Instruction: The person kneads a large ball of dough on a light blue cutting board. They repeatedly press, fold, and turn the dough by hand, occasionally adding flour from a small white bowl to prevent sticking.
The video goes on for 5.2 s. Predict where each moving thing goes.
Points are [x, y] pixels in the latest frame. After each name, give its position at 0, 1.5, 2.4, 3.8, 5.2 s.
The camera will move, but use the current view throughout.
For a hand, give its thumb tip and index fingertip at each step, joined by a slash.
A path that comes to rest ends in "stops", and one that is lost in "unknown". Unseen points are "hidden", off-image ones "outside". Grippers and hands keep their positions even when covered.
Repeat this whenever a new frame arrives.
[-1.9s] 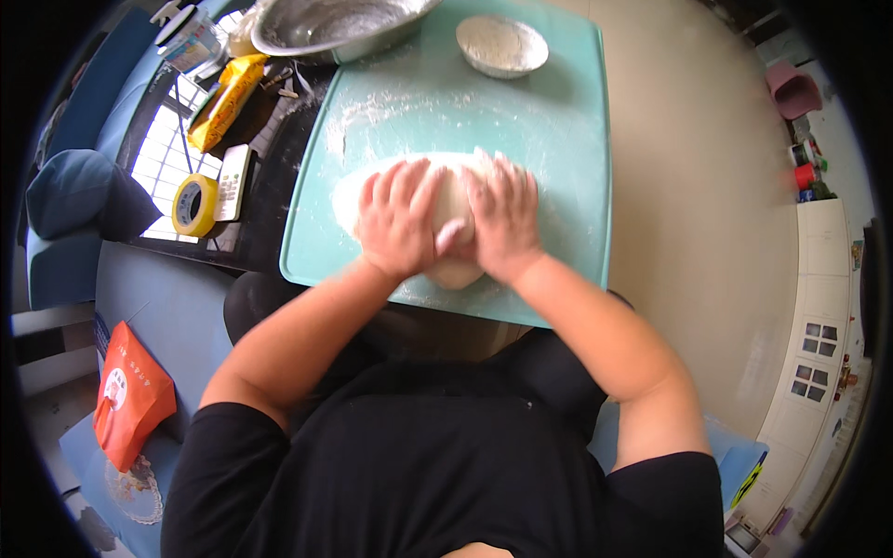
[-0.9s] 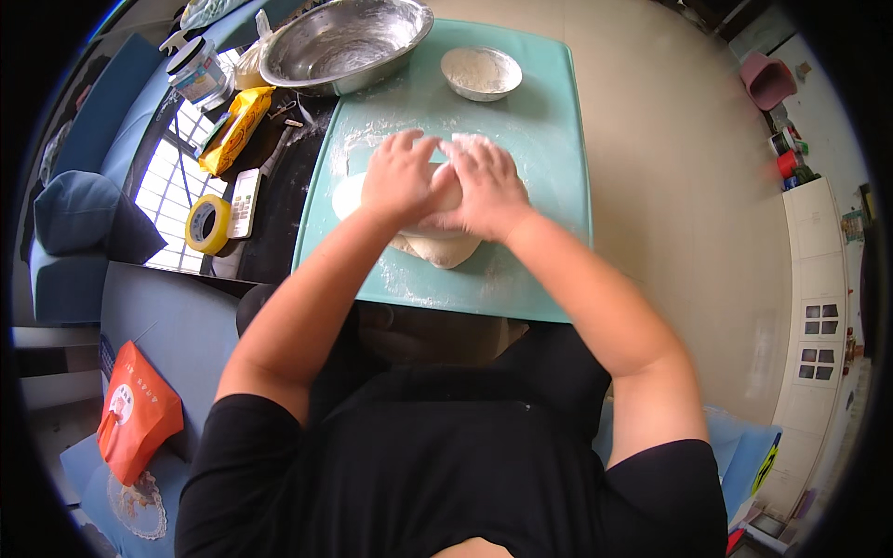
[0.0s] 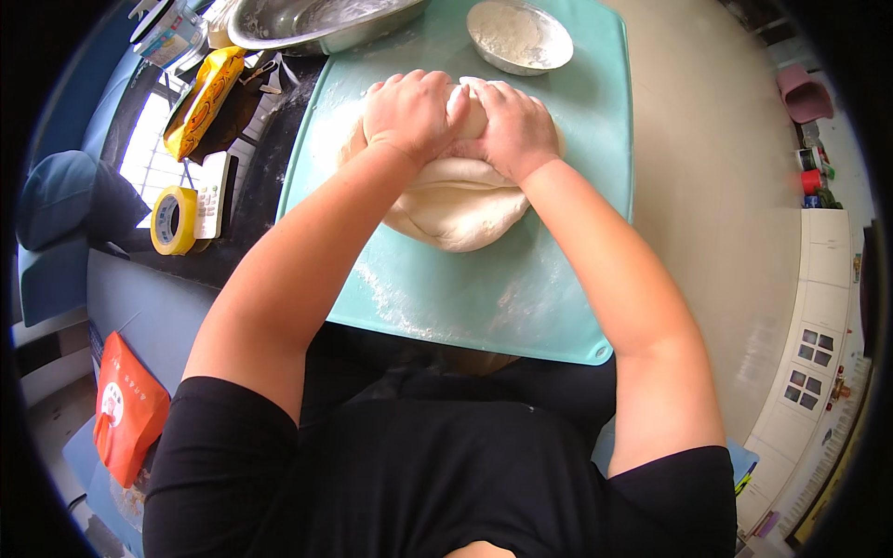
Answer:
large ball of white dough: [452, 167] [424, 217] [434, 241] [470, 141] [444, 220]
left hand: [459, 93]/[443, 85] [321, 154]/[303, 126] [401, 188]/[404, 167] [442, 216]/[430, 181] [369, 121]/[396, 119]
right hand: [442, 145]/[469, 81] [414, 219]/[438, 159] [445, 277]/[448, 225] [505, 160]/[517, 140] [454, 83]/[438, 81]

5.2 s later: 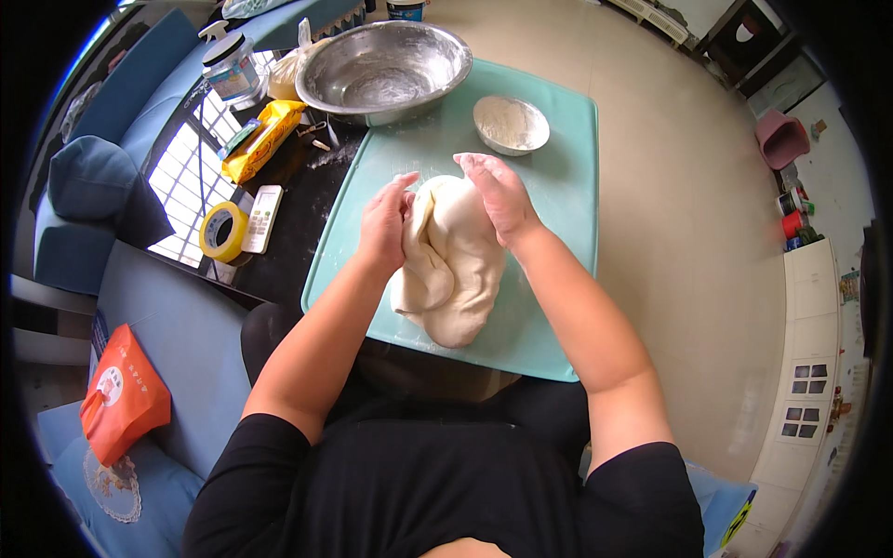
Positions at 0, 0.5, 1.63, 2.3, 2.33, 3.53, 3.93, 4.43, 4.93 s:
large ball of white dough: [451, 259] [463, 289] [456, 272] [449, 237] [451, 236] [449, 227] [454, 241] [440, 266] [437, 212]
left hand: [402, 182]/[420, 183] [454, 309]/[451, 276] [460, 253]/[455, 215] [453, 171]/[439, 158] [453, 168]/[439, 157] [456, 199]/[452, 153] [446, 242]/[450, 181] [430, 296]/[441, 246] [444, 195]/[438, 151]
right hand: [466, 158]/[454, 157] [456, 319]/[473, 263] [451, 290]/[482, 205] [452, 192]/[476, 165] [454, 189]/[478, 163] [462, 194]/[479, 162] [470, 240]/[487, 182] [460, 295]/[471, 239] [461, 198]/[483, 158]

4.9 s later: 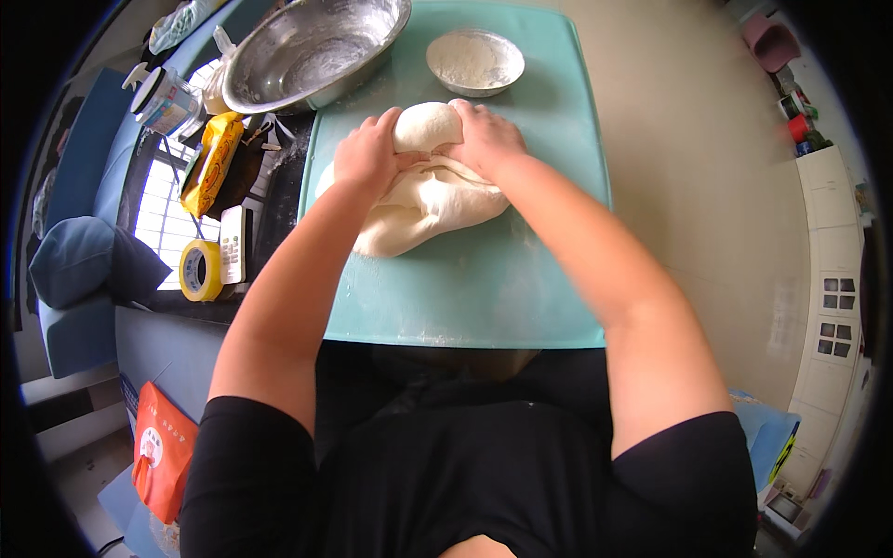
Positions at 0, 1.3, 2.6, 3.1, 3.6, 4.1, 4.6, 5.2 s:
large ball of white dough: [419, 181] [431, 182] [429, 263] [440, 266] [438, 260] [436, 259] [436, 260] [431, 166]
left hand: [421, 160]/[402, 113] [437, 156]/[414, 116] [449, 331]/[444, 286] [455, 333]/[454, 296] [456, 327]/[455, 286] [455, 325]/[453, 284] [456, 328]/[454, 283] [420, 141]/[411, 105]
right hand: [442, 159]/[457, 108] [428, 149]/[450, 106] [487, 256]/[480, 223] [474, 64]/[471, 55] [422, 156]/[416, 150] [478, 140]/[478, 138] [482, 60]/[480, 51] [493, 223]/[506, 143]

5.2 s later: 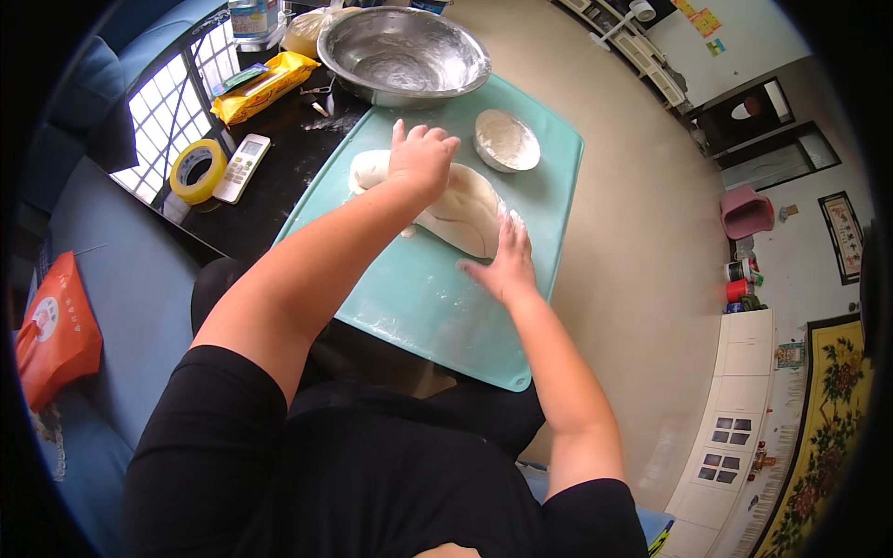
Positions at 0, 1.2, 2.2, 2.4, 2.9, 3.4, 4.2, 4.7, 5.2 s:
large ball of white dough: [441, 199] [420, 235] [434, 250] [425, 263] [424, 237] [424, 229] [426, 236] [426, 227] [428, 256]
left hand: [445, 176]/[453, 147] [442, 224]/[444, 189] [437, 192]/[426, 209] [411, 240]/[406, 240] [424, 178]/[410, 177] [415, 140]/[413, 146] [429, 188]/[437, 163] [437, 157]/[431, 144] [426, 273]/[430, 226]
right hand: [463, 265]/[503, 210] [446, 205]/[465, 188] [472, 195]/[490, 190] [433, 236]/[469, 204] [439, 181]/[460, 171] [464, 171]/[470, 171] [433, 197]/[461, 172] [445, 177]/[469, 167] [418, 289]/[453, 227]

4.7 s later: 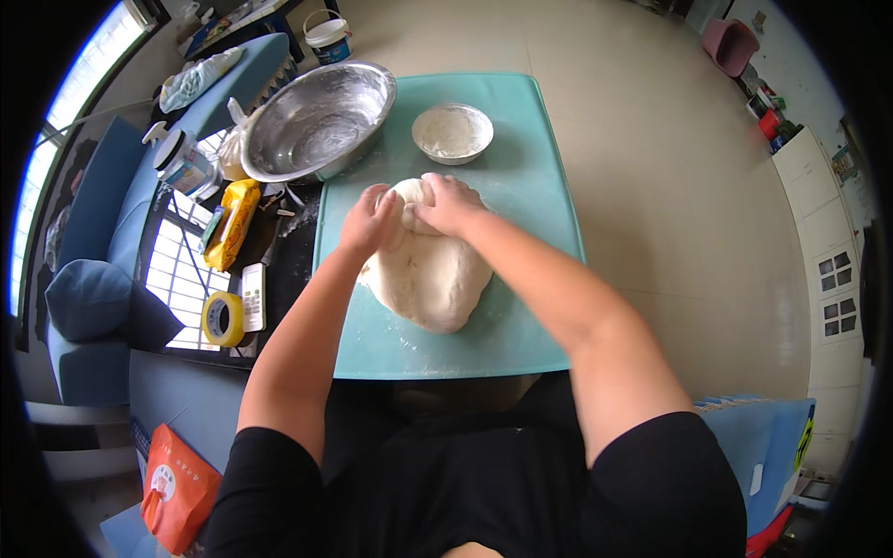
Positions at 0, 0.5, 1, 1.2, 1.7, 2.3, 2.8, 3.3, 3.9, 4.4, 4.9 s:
large ball of white dough: [426, 259] [433, 290] [428, 257] [420, 250] [434, 281] [427, 254] [429, 240] [427, 289] [423, 244] [416, 263] [420, 282]
left hand: [392, 197]/[383, 187] [440, 304]/[417, 265] [414, 197]/[397, 191] [407, 185]/[394, 187] [432, 259]/[425, 233] [429, 213]/[417, 197] [425, 183]/[415, 185] [449, 289]/[432, 253] [428, 192]/[422, 183] [424, 222]/[421, 210] [451, 291]/[437, 258]
right hand: [411, 208]/[429, 183] [445, 320]/[438, 251] [420, 220]/[430, 180] [415, 207]/[432, 178] [436, 259]/[450, 224] [433, 210]/[444, 193] [437, 181]/[449, 182] [446, 295]/[450, 256] [433, 191]/[443, 186] [429, 219]/[439, 198] [443, 297]/[446, 252]

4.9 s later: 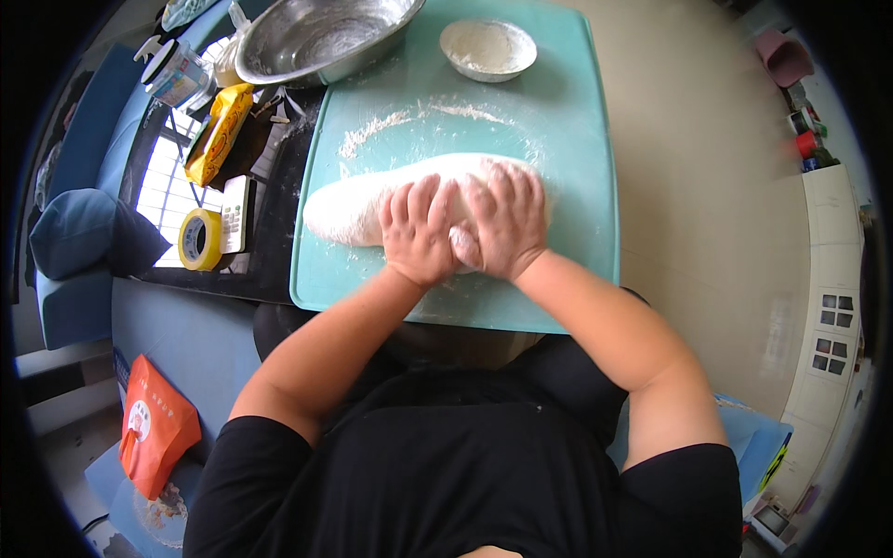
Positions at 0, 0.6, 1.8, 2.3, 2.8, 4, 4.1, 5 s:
large ball of white dough: [427, 206] [424, 152] [424, 176] [428, 163] [424, 157] [444, 221] [444, 217] [454, 195]
left hand: [463, 223]/[452, 181] [446, 94]/[436, 91] [450, 126]/[441, 117] [432, 83]/[426, 93] [364, 205]/[349, 138] [432, 180]/[427, 158] [424, 164]/[420, 144] [416, 91]/[412, 98]
right hand: [452, 228]/[464, 175] [452, 93]/[466, 99] [446, 124]/[460, 111] [450, 79]/[460, 84] [479, 208]/[480, 132] [441, 150]/[447, 130] [438, 148]/[447, 129] [450, 83]/[461, 92]

